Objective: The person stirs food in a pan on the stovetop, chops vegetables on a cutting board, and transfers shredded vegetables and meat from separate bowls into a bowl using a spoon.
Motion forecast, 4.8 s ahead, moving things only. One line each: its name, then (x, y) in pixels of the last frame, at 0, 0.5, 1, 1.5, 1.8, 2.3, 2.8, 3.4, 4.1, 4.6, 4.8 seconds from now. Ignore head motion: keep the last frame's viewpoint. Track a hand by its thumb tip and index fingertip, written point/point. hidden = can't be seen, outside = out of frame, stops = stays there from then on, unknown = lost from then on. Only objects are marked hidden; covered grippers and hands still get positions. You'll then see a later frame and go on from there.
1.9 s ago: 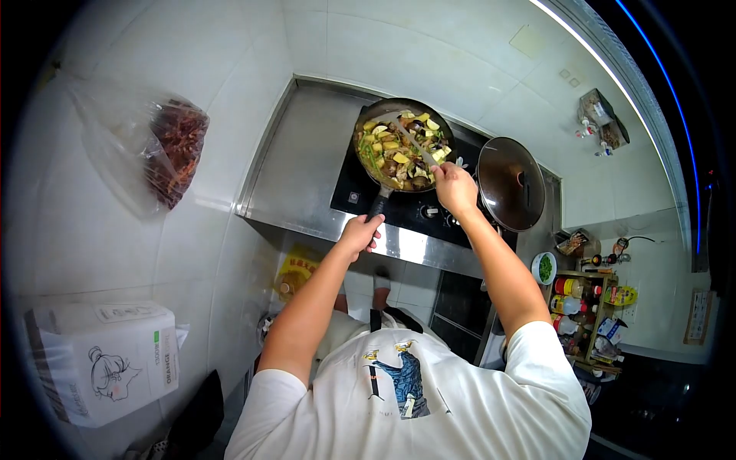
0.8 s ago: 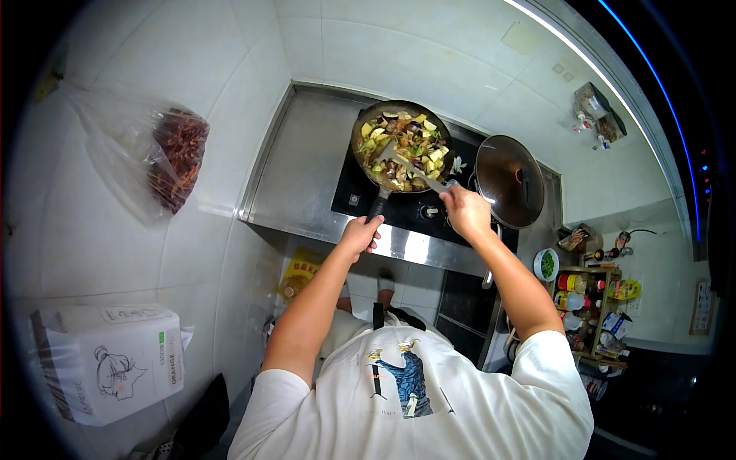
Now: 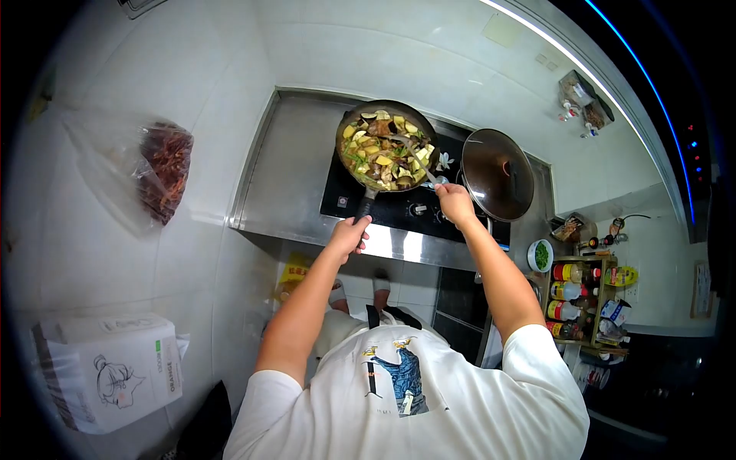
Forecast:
metal spatula: (419, 162) (438, 160) (440, 172) (425, 170) (439, 166) (441, 174) (435, 170) (453, 167) (453, 172) (431, 149) (400, 158)
right hand: (438, 183)/(441, 191) (466, 187)/(468, 195) (470, 196)/(474, 206) (451, 188)/(457, 193) (472, 190)/(478, 194) (472, 194)/(478, 205) (463, 186)/(468, 193) (482, 178)/(487, 183) (486, 182)/(495, 185) (466, 169)/(469, 165) (428, 190)/(423, 177)

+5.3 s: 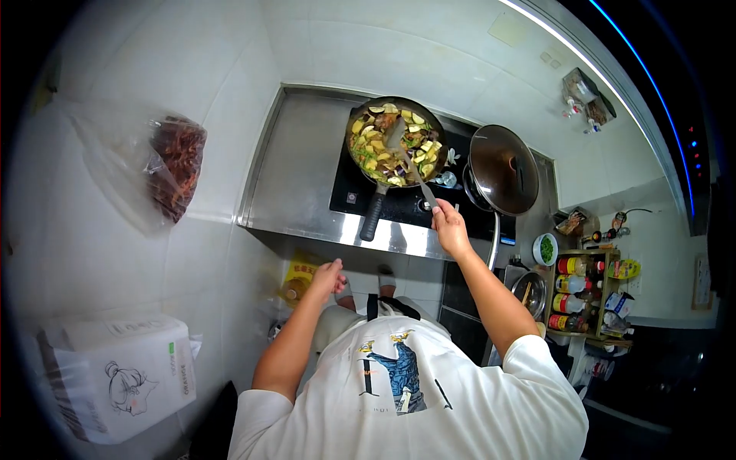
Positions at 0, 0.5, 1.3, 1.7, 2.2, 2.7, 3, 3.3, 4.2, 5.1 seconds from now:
metal spatula: (414, 171) (432, 176) (435, 172) (462, 196) (567, 339) (560, 344) (561, 345) (564, 344) (561, 356) outside
steel mixing bowl: (529, 293) (529, 293) (529, 293) (529, 293) (529, 293) (529, 293) (529, 293) (529, 293) (525, 307) (504, 445)
pair of wooden chopsticks: (526, 294) (526, 294) (526, 294) (526, 294) (526, 294) (526, 294) (523, 301) (524, 302) (519, 291) (512, 431)
left hand: (339, 259)/(343, 268) (310, 305)/(307, 312) (311, 307)/(308, 315) (328, 307)/(325, 312) (429, 331)/(422, 332) (516, 323)/(506, 326) (514, 318)/(509, 319) (515, 317)/(509, 318) (510, 315)/(507, 317) (490, 447)/(488, 446)
right hand: (435, 208)/(433, 202) (434, 207)/(429, 221) (434, 208)/(421, 225) (463, 230)/(448, 246) (530, 354)/(515, 360) (523, 357)/(510, 359) (524, 354)/(513, 359) (525, 355)/(514, 360) (517, 369)/(507, 372) outside

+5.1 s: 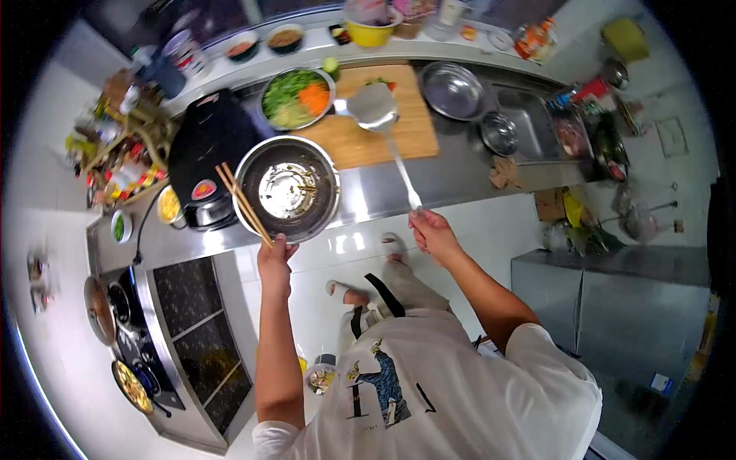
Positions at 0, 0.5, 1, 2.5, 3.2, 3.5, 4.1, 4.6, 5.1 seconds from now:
metal spatula: (394, 153) (557, 145) (543, 144) (546, 154) stops
steel mixing bowl: (286, 190) (484, 139) (536, 116) (541, 114) (527, 102) (528, 95) (544, 119) (545, 131) (542, 131)
pair of wooden chopsticks: (245, 205) (455, 146) (516, 104) (527, 111) (512, 103) (515, 100) (527, 120) (539, 129) (549, 145)
left hand: (281, 235)/(285, 232) (473, 169)/(472, 169) (525, 132)/(523, 138) (535, 132)/(534, 139) (525, 120)/(527, 126) (528, 114)/(531, 120) (538, 139)/(539, 144) (548, 148)/(547, 158) (547, 171)/(542, 172)
right hand: (412, 213)/(412, 226) (549, 185)/(548, 191) (546, 173)/(549, 175) (559, 111)/(559, 113) (560, 114)/(560, 112) (560, 108)/(559, 108) (560, 132)/(555, 136) (556, 143)/(554, 147) (558, 142)/(556, 147)

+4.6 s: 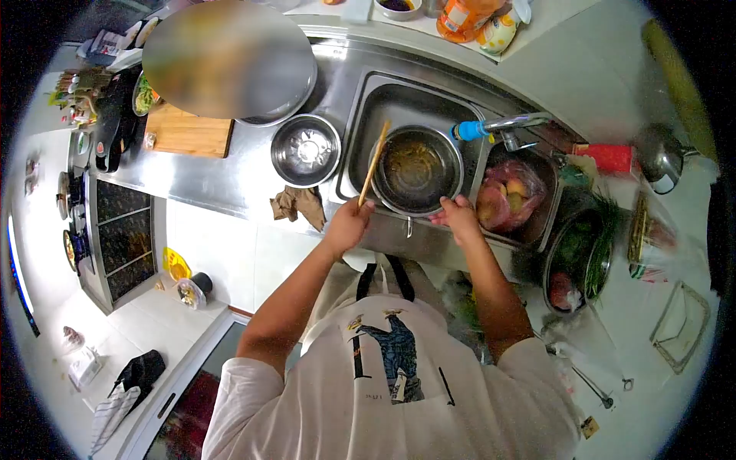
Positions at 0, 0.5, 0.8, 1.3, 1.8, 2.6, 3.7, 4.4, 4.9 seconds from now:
steel mixing bowl: (416, 170) (315, 176) (181, 228) (122, 251) (94, 257) (60, 251) (55, 248) (55, 249) (56, 258)
pair of wooden chopsticks: (374, 163) (264, 205) (168, 240) (109, 274) (86, 279) (62, 283) (60, 265) stops
left hand: (373, 200)/(370, 214) (244, 242)/(247, 238) (170, 272)/(169, 261) (120, 293)/(120, 290) (97, 293)/(100, 290) (68, 287)/(71, 286) (64, 270)/(65, 269) stops
right hand: (441, 197)/(440, 201) (362, 203)/(362, 207) (216, 235)/(218, 235) (134, 239)/(138, 239) (95, 242)/(99, 242) (59, 243)/(61, 242) (53, 241)/(54, 239) (53, 241)/(54, 240) (53, 248)/(53, 247)

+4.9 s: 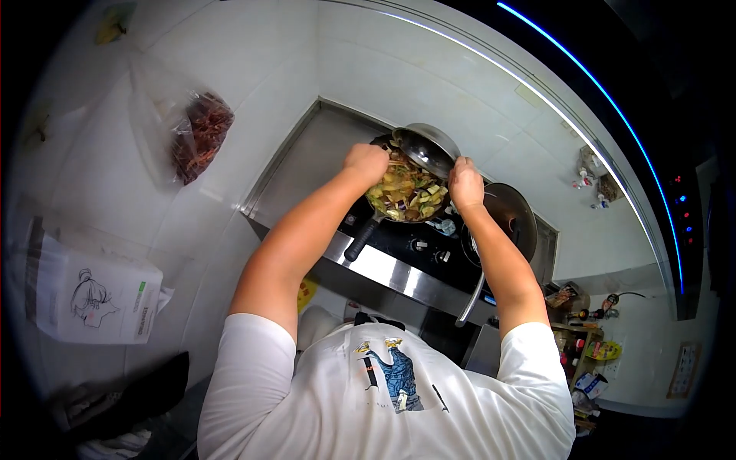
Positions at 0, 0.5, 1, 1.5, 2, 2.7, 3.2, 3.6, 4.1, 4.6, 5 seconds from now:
steel mixing bowl: (428, 151) (441, 155) (453, 164) (462, 183) (502, 319) (504, 356) stops
pair of wooden chopsticks: (398, 159) (394, 157) (390, 156) (386, 147) (503, 331) (505, 357) (498, 351) stops
left hand: (375, 167)/(374, 168) (364, 169)/(364, 169) (368, 171)/(362, 171) (360, 154)/(356, 150) (468, 327)/(470, 324) (493, 355)/(493, 349) (494, 343)/(497, 331) (496, 391)/(498, 389) outside outside outside
right hand: (455, 168)/(458, 167) (464, 176)/(468, 175) (473, 183)/(474, 188) (468, 215)/(464, 217) (484, 348)/(483, 346) (493, 369)/(480, 363) (451, 397)/(442, 394) (403, 435)/(398, 433) outside outside outside

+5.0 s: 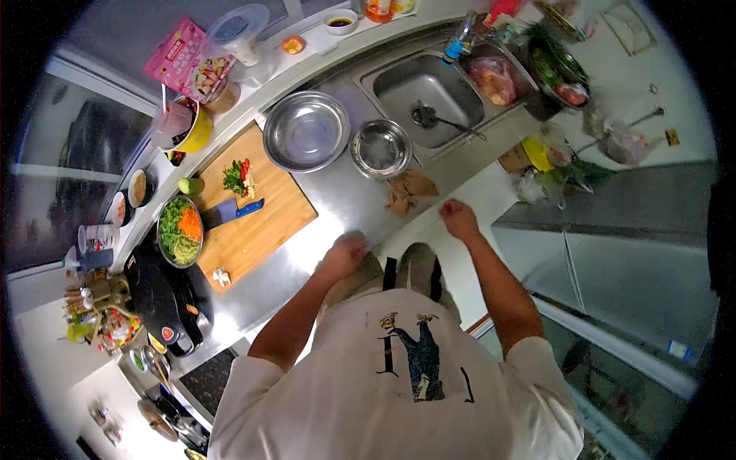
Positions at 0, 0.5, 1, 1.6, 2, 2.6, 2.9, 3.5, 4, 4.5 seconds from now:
metal spatula: (449, 123) (443, 121) (452, 113) (321, 211) (241, 371) (208, 447) outside outside stops
brown cloth: (409, 191) (412, 186) (405, 192) (383, 276) (351, 390) (304, 442) (267, 459) outside outside outside
left hand: (361, 254)/(359, 252) (401, 185)/(385, 193) (405, 201)/(398, 204) (385, 278)/(380, 274) (348, 393)/(338, 388) (300, 448)/(300, 445) outside/(261, 459) outside outside outside
right hand: (442, 211)/(444, 211) (460, 133)/(456, 120) (476, 128)/(476, 132) (383, 205)/(393, 220) (276, 362)/(288, 368) (213, 438)/(223, 440) (200, 457)/(204, 454) outside/(207, 459) outside outside

